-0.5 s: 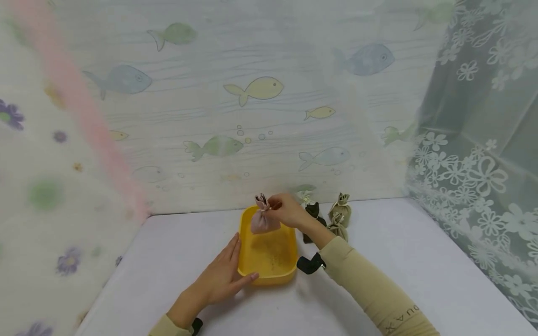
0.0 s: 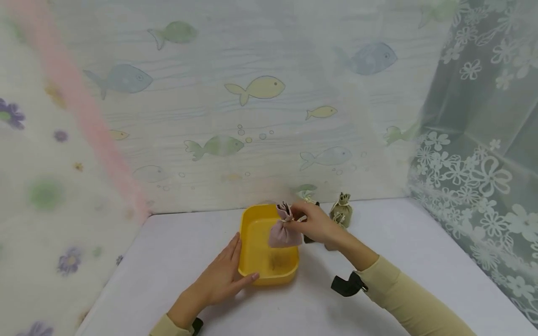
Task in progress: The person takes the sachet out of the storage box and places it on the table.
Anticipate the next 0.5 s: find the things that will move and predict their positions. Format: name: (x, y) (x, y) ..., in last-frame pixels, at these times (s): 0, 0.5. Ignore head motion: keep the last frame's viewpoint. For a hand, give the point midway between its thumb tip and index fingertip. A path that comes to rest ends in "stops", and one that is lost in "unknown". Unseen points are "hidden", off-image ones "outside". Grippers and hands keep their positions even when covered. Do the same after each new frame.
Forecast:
pink drawstring sachet: (285, 231) (314, 243)
right hand: (283, 223) (314, 236)

